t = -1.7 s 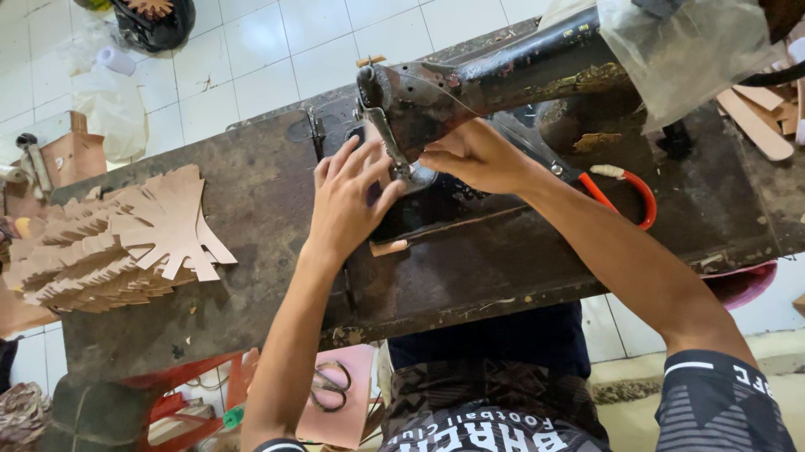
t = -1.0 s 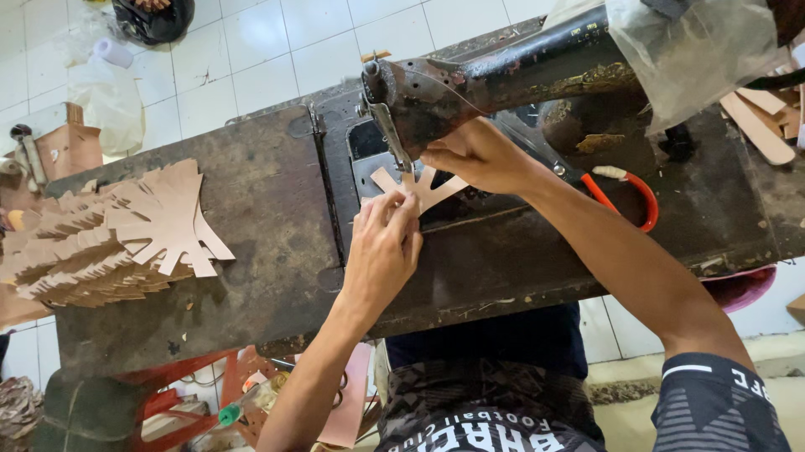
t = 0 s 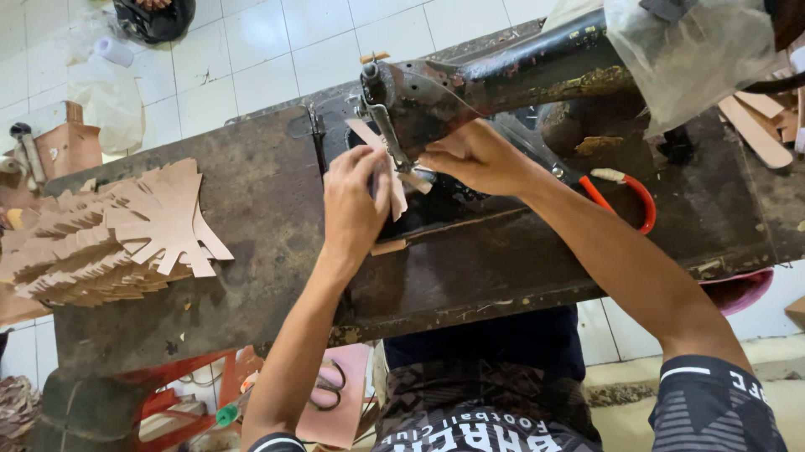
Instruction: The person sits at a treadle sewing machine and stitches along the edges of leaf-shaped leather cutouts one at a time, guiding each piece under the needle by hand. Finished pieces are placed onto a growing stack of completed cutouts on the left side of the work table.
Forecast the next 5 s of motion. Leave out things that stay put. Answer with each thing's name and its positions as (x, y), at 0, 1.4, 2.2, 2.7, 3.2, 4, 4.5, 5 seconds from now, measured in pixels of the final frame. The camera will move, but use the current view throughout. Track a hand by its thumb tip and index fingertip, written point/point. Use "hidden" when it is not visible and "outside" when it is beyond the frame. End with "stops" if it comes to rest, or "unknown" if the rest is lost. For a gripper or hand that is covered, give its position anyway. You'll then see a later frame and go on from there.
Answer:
tan leaf-shaped leather cutout: (391, 176) (389, 195) (401, 191) (393, 174) (395, 160) (408, 174) (413, 158) (429, 153)
left hand: (388, 175)/(382, 152) (424, 229)/(397, 198) (422, 224)/(417, 198) (408, 216)/(411, 186) (382, 192)/(384, 180) (407, 192)/(398, 153) (400, 182)/(396, 156) (231, 169)/(201, 149)
right hand: (420, 161)/(402, 135) (420, 164)/(404, 140) (421, 163)/(407, 139) (421, 163)/(407, 136) (419, 162)/(411, 146) (418, 157)/(401, 133) (763, 14)/outside (619, 184)/(614, 167)

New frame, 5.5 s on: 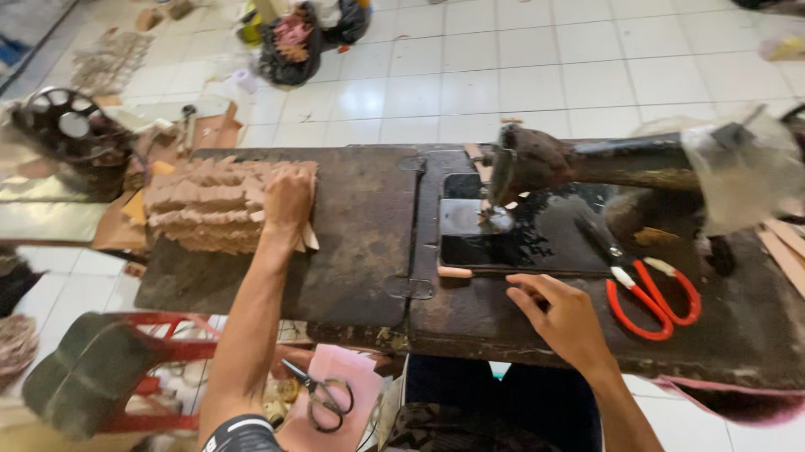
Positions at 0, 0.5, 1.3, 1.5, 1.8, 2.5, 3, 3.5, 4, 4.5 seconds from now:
tan leaf-shaped leather cutout: (479, 163) (479, 163) (479, 163) (479, 163) (479, 163) (520, 217) (519, 222) (541, 203) stops
tan leaf-shaped leather cutout: (297, 205) (330, 219) (496, 323) (485, 319) (493, 302) (498, 269) (495, 263) (495, 258) stops
red-handled scissors: (626, 272) (626, 272) (626, 272) (626, 272) (626, 272) (626, 272) (626, 272) (626, 272) (617, 276) (559, 245)
left hand: (316, 171)/(308, 171) (312, 176)/(311, 173) (474, 230)/(474, 185) (466, 229)/(462, 193) (484, 281)/(484, 255) (491, 263)/(486, 228) (487, 261)/(486, 227) (485, 255)/(475, 227) (471, 187)/(470, 194) (483, 191)/(484, 185)
right hand: (511, 293)/(512, 277) (514, 291)/(514, 272) (503, 319)/(498, 298) (493, 317)/(495, 290) (501, 291)/(509, 277) (520, 198)/(521, 205) (513, 210)/(534, 233) (581, 254)/(585, 228) (599, 291)/(623, 254) (543, 261)/(559, 242)

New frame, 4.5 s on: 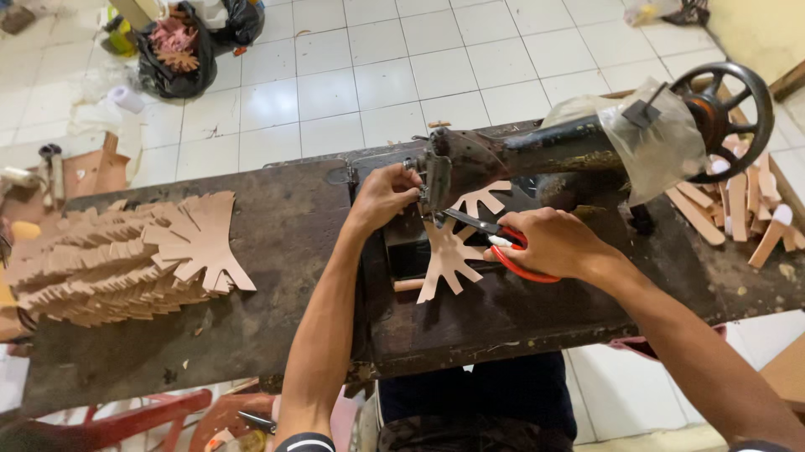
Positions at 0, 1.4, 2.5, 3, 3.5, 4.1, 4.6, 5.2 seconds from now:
tan leaf-shaped leather cutout: (447, 254) (447, 247) (419, 207) (411, 202) (423, 252) (437, 249) (435, 233) (416, 218)
red-handled scissors: (503, 235) (576, 249) stops
left hand: (420, 191)/(420, 185) (462, 267)/(460, 243) (426, 238)/(415, 208) (421, 229)/(416, 212) (438, 275)/(420, 249) (446, 277)/(457, 251) (453, 266)/(450, 247) (397, 235)/(404, 207)
right hand: (491, 254)/(502, 231) (460, 209)/(452, 205) (452, 210)/(439, 203) (453, 208)/(442, 195) (449, 215)/(447, 220) (447, 212)/(444, 214) (449, 213)/(435, 199) (447, 211)/(443, 215)

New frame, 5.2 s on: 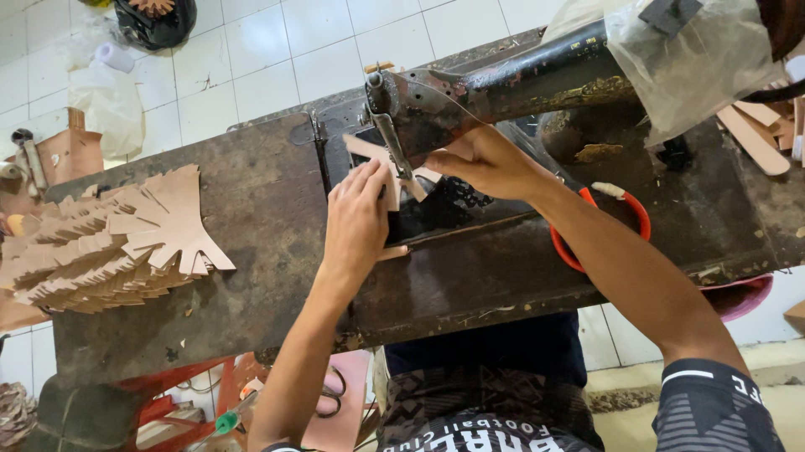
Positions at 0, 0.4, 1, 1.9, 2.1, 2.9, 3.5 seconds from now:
tan leaf-shaped leather cutout: (396, 173) (388, 168) (384, 176) (410, 203) (409, 199) (390, 183) (379, 153)
left hand: (379, 195)/(383, 161) (408, 190)/(403, 161) (410, 217)/(383, 183) (437, 236)/(438, 213) (446, 233)/(436, 210) (390, 206)/(382, 169) (403, 188)/(404, 163)
right hand: (430, 163)/(428, 166) (430, 165)/(414, 153) (431, 166)/(416, 151) (428, 168)/(411, 147) stops

